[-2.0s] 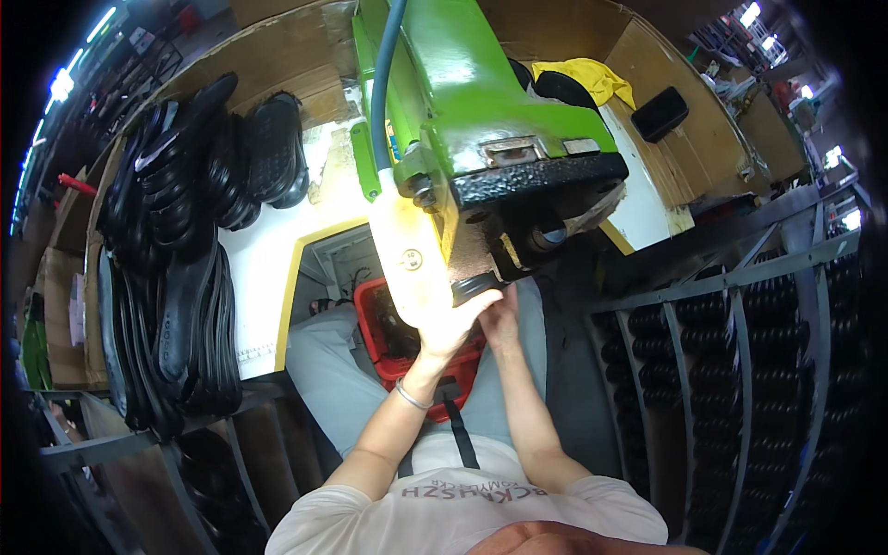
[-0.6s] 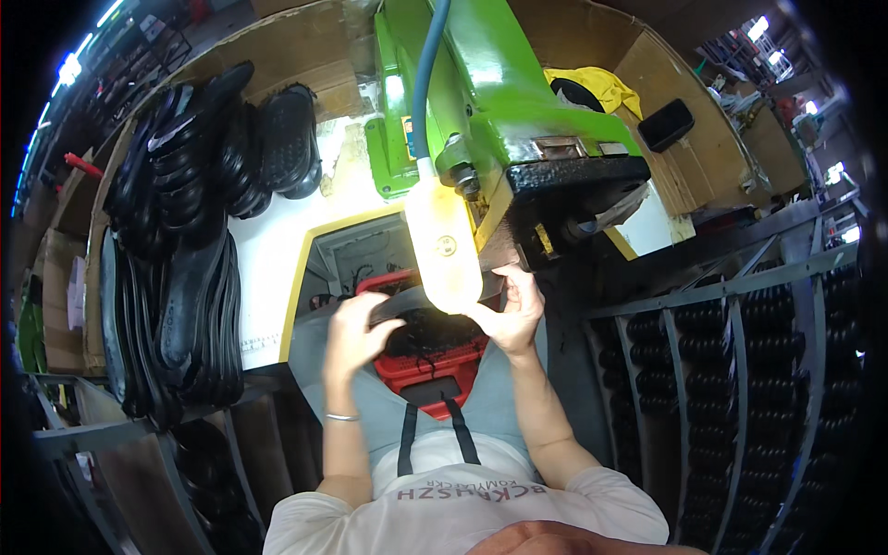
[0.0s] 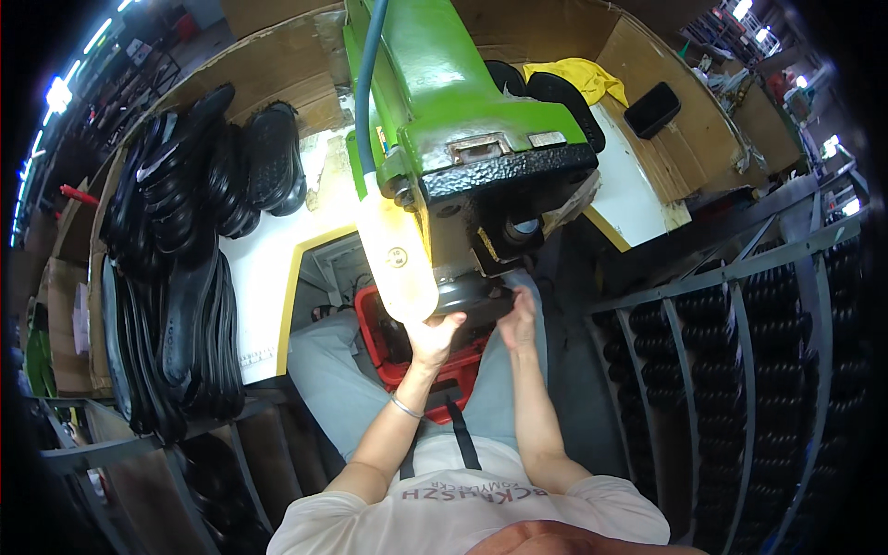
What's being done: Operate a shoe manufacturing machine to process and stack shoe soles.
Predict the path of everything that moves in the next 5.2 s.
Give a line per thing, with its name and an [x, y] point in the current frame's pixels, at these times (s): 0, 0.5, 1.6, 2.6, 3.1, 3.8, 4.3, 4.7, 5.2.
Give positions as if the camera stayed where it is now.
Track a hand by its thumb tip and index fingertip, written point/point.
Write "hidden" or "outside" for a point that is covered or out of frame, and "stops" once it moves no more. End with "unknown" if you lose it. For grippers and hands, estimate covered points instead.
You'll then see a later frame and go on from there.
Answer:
black shoe sole: [469, 298] [487, 286] [560, 226] [560, 93] stops
black shoe sole: [273, 153] [273, 153] [273, 153] [347, 306] [486, 279] [388, 304] [458, 282] [459, 292] [509, 276]
left hand: [468, 311]/[443, 285] [420, 318]/[393, 292] [277, 215]/[265, 194] [314, 365]/[291, 342] [421, 327]/[410, 296] [321, 346]/[308, 311] [434, 299]/[424, 283] [457, 305]/[439, 288] [481, 298]/[459, 286]
right hand: [521, 295]/[522, 288] [568, 264]/[604, 253] [567, 283]/[562, 235] [529, 187]/[539, 162] [543, 267]/[581, 227] [457, 289]/[495, 255] [450, 289]/[484, 265] [483, 301]/[476, 278] [546, 270]/[567, 251]

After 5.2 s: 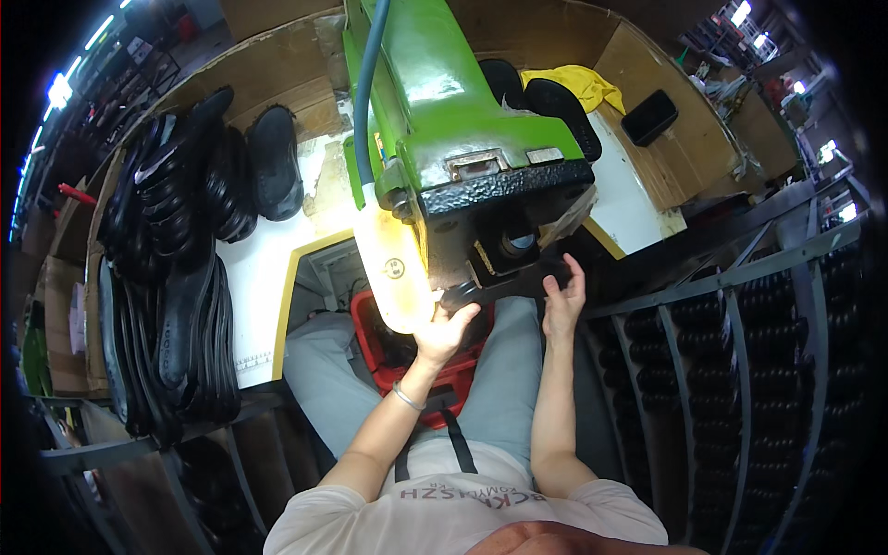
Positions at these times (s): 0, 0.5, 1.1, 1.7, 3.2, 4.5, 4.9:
black shoe sole: [502, 283] [478, 290] [464, 293] [389, 313] [479, 345] [543, 97] [543, 97]
black shoe sole: [275, 162] [275, 162] [275, 162] [275, 162] [275, 162] [435, 319] [483, 282]
left hand: [475, 305]/[453, 294] [459, 310]/[435, 290] [400, 321]/[378, 303] [362, 340]/[348, 324] [436, 392]/[441, 385] [334, 332]/[347, 324] [365, 292]/[383, 295]
right hand: [540, 277]/[560, 257] [514, 285]/[532, 267] [528, 283]/[569, 247] [436, 314]/[469, 284] [490, 358]/[485, 325] [500, 298]/[538, 249] [535, 272]/[588, 227]

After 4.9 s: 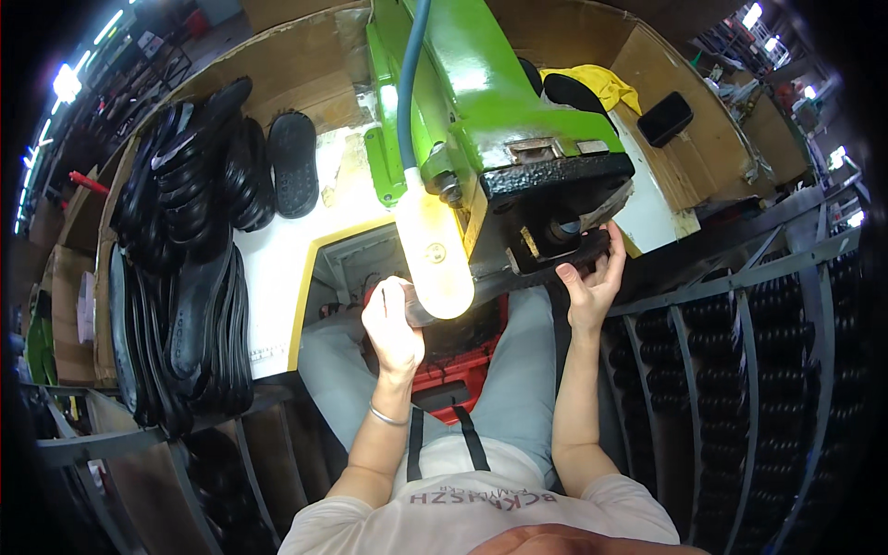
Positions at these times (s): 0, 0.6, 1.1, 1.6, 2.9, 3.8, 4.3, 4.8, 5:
black shoe sole: [506, 275] [415, 299] [497, 276] [418, 297] [490, 291] [412, 305] [478, 286] [495, 290] [520, 280]
left hand: [387, 282]/[405, 285] [317, 313]/[330, 313] [457, 316]/[424, 273] [386, 329]/[350, 311] [471, 304]/[450, 290] [344, 340]/[328, 329] [454, 301]/[435, 280] [469, 308]/[437, 281] [463, 310]/[437, 277]
right hand: [557, 266]/[608, 223] [473, 295]/[533, 247] [566, 264]/[617, 231] [496, 285]/[546, 238] [510, 296]/[524, 276] [474, 303]/[501, 271] [470, 299]/[494, 266] [533, 284]/[546, 275] [570, 272]/[596, 262]

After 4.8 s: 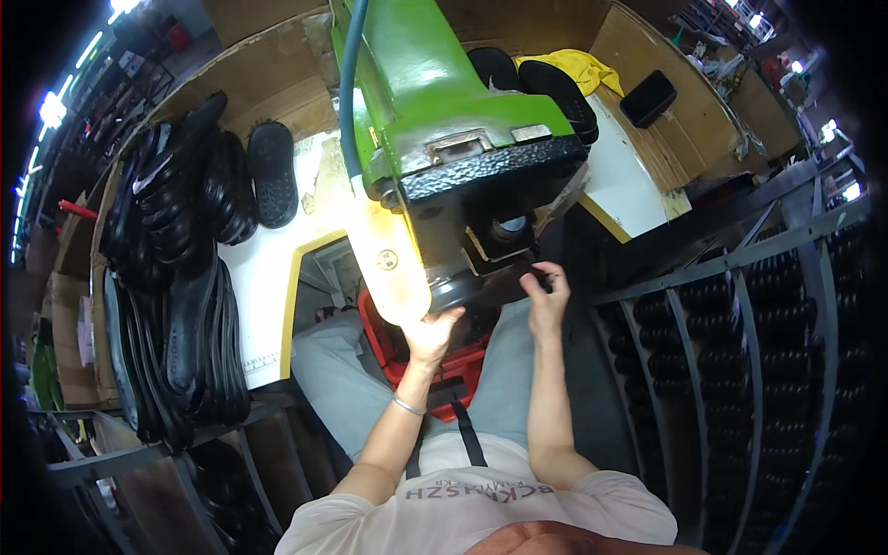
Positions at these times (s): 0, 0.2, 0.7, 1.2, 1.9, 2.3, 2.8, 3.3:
black shoe sole: [479, 287] [500, 277] [385, 313] [496, 328] [601, 131] stops
black shoe sole: [273, 173] [273, 173] [273, 173] [273, 173] [318, 350] [465, 291] [417, 296] [424, 301]
left hand: [455, 306]/[423, 280] [449, 308]/[422, 277] [326, 360]/[300, 339] [401, 334]/[393, 317] [329, 363]/[304, 345] [426, 345]/[410, 305] [364, 333]/[352, 312] [394, 327]/[380, 309]
right hand: [523, 277]/[536, 268] [558, 264]/[584, 253] [449, 297]/[476, 263] [519, 360]/[509, 330] [568, 222]/[581, 206] [544, 282]/[579, 233] [496, 277]/[537, 231] [456, 288]/[481, 252]

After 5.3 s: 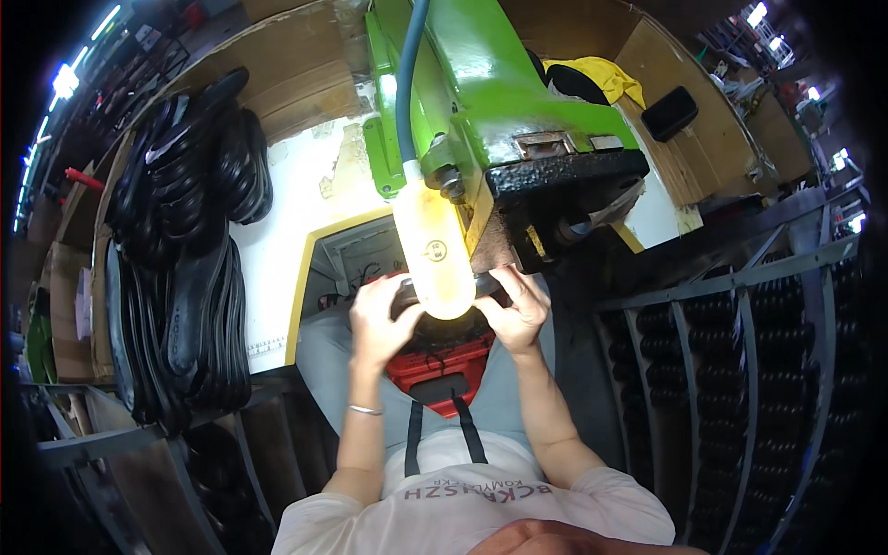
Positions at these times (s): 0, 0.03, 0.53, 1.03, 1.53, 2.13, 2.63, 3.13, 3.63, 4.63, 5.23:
black shoe sole: [451, 289] [469, 287] [489, 287] [485, 282] [453, 338] [506, 319] [648, 183] [655, 199] stops
black shoe sole: [194, 305] [194, 305] [194, 305] [194, 305] [194, 305] [194, 305] [194, 305] [176, 323] [254, 376] [434, 295] [475, 284]
left hand: [403, 309]/[392, 292] [419, 302]/[407, 284] [483, 298]/[454, 280] [414, 324]/[374, 292] [446, 379]/[441, 381] [468, 383]/[484, 373] [284, 353]/[274, 339] [208, 356]/[194, 353] [254, 383]/[253, 395] [399, 327]/[363, 300] [445, 294]/[433, 278]
right hand: [465, 296]/[489, 264] [465, 294]/[490, 265] [510, 277]/[516, 262] [543, 270]/[577, 250] [498, 320]/[500, 289] [519, 330]/[516, 298] [646, 200]/[654, 185] [665, 239]/[672, 235] [482, 330]/[496, 282] [493, 283]/[541, 226] [449, 293]/[499, 256]

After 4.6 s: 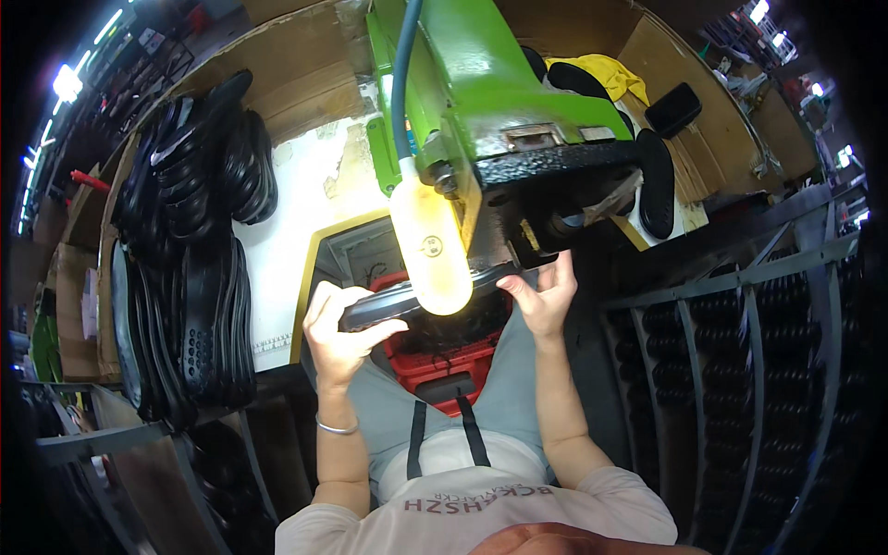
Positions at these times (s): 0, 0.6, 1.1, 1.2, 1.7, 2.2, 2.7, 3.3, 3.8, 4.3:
black shoe sole: [437, 291] [480, 282] [478, 283] [481, 283] [505, 279] [515, 275] [455, 288] [545, 264] [499, 277] [542, 264]
left hand: [404, 324]/[368, 297] [450, 292]/[438, 276] [481, 295]/[467, 274] [487, 295]/[473, 273] [501, 289]/[482, 274] [481, 293]/[467, 267] [383, 317]/[361, 298] [499, 290]/[458, 263] [439, 299]/[401, 287] [496, 280]/[463, 267]
right hand: [498, 281]/[546, 224] [454, 291]/[503, 254] [486, 300]/[490, 275] [499, 296]/[504, 276] [531, 284]/[546, 265] [546, 281]/[571, 263] [526, 288]/[562, 249] [608, 261]/[641, 236] [567, 270]/[598, 237] [603, 249]/[630, 218]

